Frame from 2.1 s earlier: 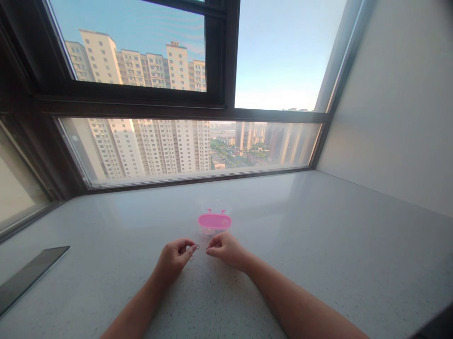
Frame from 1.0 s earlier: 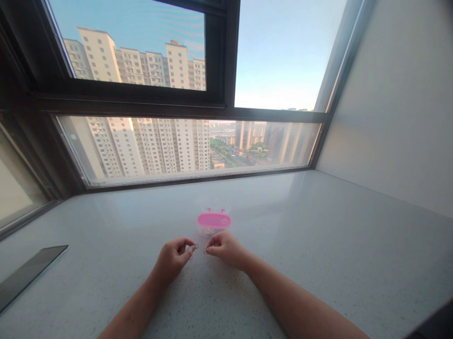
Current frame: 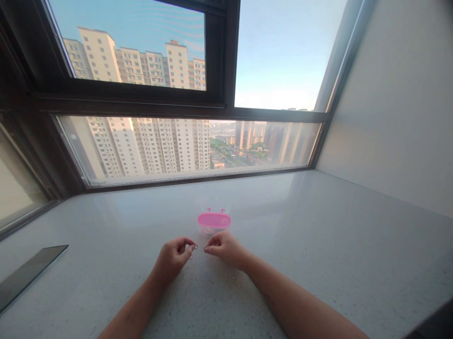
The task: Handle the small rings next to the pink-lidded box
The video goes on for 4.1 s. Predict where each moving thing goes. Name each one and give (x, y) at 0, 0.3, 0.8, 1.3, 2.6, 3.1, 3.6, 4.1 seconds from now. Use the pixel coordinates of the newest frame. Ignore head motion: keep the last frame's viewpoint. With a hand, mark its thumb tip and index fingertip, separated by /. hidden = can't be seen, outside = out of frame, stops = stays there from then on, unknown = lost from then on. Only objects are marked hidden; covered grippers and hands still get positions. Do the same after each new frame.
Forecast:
small dark ring: (195, 247) (195, 247) (196, 246) (195, 243) (192, 239) (189, 238) stops
small dark ring: (205, 250) (205, 250) (205, 247) (205, 242) (202, 245) (200, 246) (201, 242) (202, 241)
left hand: (195, 247)/(195, 250) (195, 246)/(195, 249) (196, 245)/(195, 248) (194, 244)/(194, 247) (191, 238)/(191, 241) (189, 236)/(190, 240) stops
right hand: (206, 252)/(207, 253) (206, 252)/(207, 253) (206, 248)/(207, 250) (206, 242)/(207, 245) (203, 246)/(203, 248) (202, 247)/(202, 247) (201, 245)/(202, 246) (202, 242)/(201, 243)

